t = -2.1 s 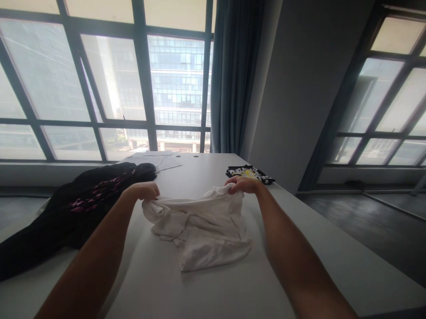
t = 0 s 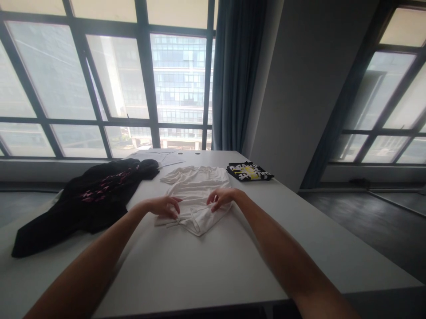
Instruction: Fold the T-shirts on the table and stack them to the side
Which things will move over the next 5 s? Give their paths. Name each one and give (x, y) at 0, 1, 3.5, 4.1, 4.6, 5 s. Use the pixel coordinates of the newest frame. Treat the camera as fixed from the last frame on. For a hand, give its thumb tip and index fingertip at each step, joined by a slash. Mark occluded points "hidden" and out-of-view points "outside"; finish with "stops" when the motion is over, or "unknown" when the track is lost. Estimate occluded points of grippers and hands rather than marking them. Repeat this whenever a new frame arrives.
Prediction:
white T-shirt: (196, 198) (208, 233) (201, 226) (200, 230) (201, 228) (205, 227)
left hand: (177, 219)/(178, 215) (176, 213)/(178, 199) (199, 168)/(196, 163) (192, 190)/(187, 182) (195, 185)/(190, 179) (191, 183)/(188, 179)
right hand: (211, 214)/(207, 206) (222, 193)/(221, 189) unknown

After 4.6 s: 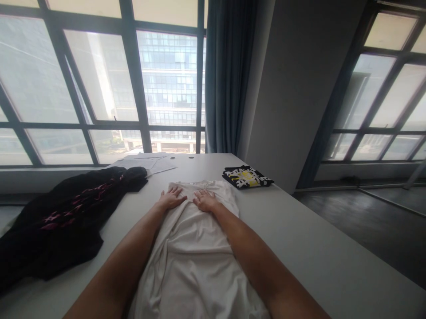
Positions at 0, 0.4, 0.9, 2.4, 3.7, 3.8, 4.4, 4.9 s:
white T-shirt: (196, 248) (201, 246) (203, 247) (196, 250) (194, 254) (194, 253) (194, 242) (193, 222)
left hand: (187, 197)/(183, 189) (184, 194)/(180, 189) (191, 202)/(190, 195) (185, 193)/(183, 192) (188, 197)/(187, 191) (187, 194)/(186, 189) (188, 198)/(188, 192) (186, 197)/(186, 193)
right hand: (193, 198)/(193, 193) (227, 188)/(231, 188) (224, 183)/(222, 184) unknown

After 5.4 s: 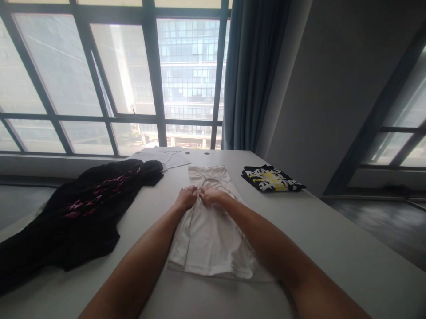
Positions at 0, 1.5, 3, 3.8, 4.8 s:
white T-shirt: (211, 225) (215, 206) (215, 211) (216, 215) (221, 217)
left hand: (195, 192)/(199, 188) (195, 207)/(193, 192) (215, 223)/(214, 213) (203, 261)/(195, 254) (221, 257)/(222, 229)
right hand: (196, 194)/(201, 187) (235, 204)/(239, 197) (215, 216)/(208, 197) (224, 222)/(216, 218) (245, 222)/(247, 217)

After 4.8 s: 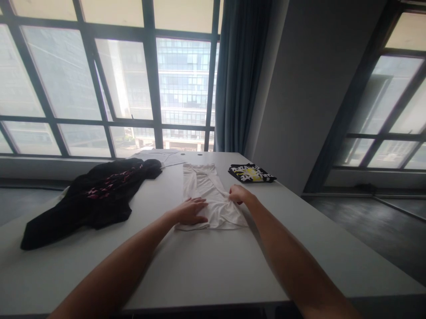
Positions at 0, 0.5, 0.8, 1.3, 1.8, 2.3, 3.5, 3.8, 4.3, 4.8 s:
white T-shirt: (209, 198) (204, 194) (203, 193) (204, 197) (203, 200) (203, 198) (203, 198) (203, 197) (199, 189) (199, 191)
left hand: (207, 220)/(209, 205) (211, 216)/(212, 204) (217, 225)/(219, 216) (200, 202)/(202, 201) (194, 196)/(197, 199) (196, 203)/(197, 200) (177, 213)/(189, 209) (188, 208)/(193, 207) (189, 185)/(186, 195) (189, 181)/(191, 188)
right hand: (227, 202)/(229, 199) (213, 194)/(214, 192) (212, 195)/(212, 195) (210, 184)/(213, 181) (209, 176)/(212, 176) (200, 183)/(203, 179) (223, 204)/(216, 202) (218, 211)/(212, 204) (211, 191)/(210, 193) (209, 187)/(209, 191)

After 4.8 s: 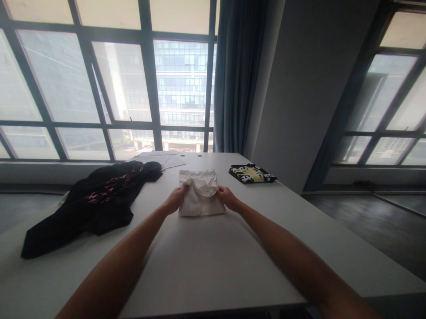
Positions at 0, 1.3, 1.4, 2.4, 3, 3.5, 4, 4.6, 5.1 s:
left hand: (191, 183)/(193, 190) (181, 188)/(184, 184) (182, 189)/(184, 185) (201, 200)/(194, 191) (192, 193)/(190, 189) (190, 219)/(196, 201) (187, 190)/(187, 195) (193, 198)/(192, 195) (188, 179)/(187, 184)
right hand: (210, 189)/(211, 193) (213, 188)/(211, 184) (213, 188)/(212, 185) (203, 193)/(205, 187) (207, 189)/(208, 187) (222, 196)/(215, 189) (215, 208)/(207, 188) (210, 177)/(210, 178) (216, 175)/(216, 178)

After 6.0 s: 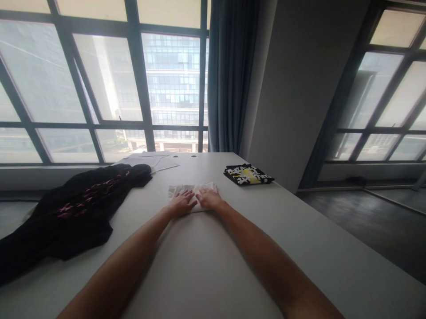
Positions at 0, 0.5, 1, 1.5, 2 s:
left hand: (197, 201)/(197, 194) (180, 191)/(178, 191) unknown

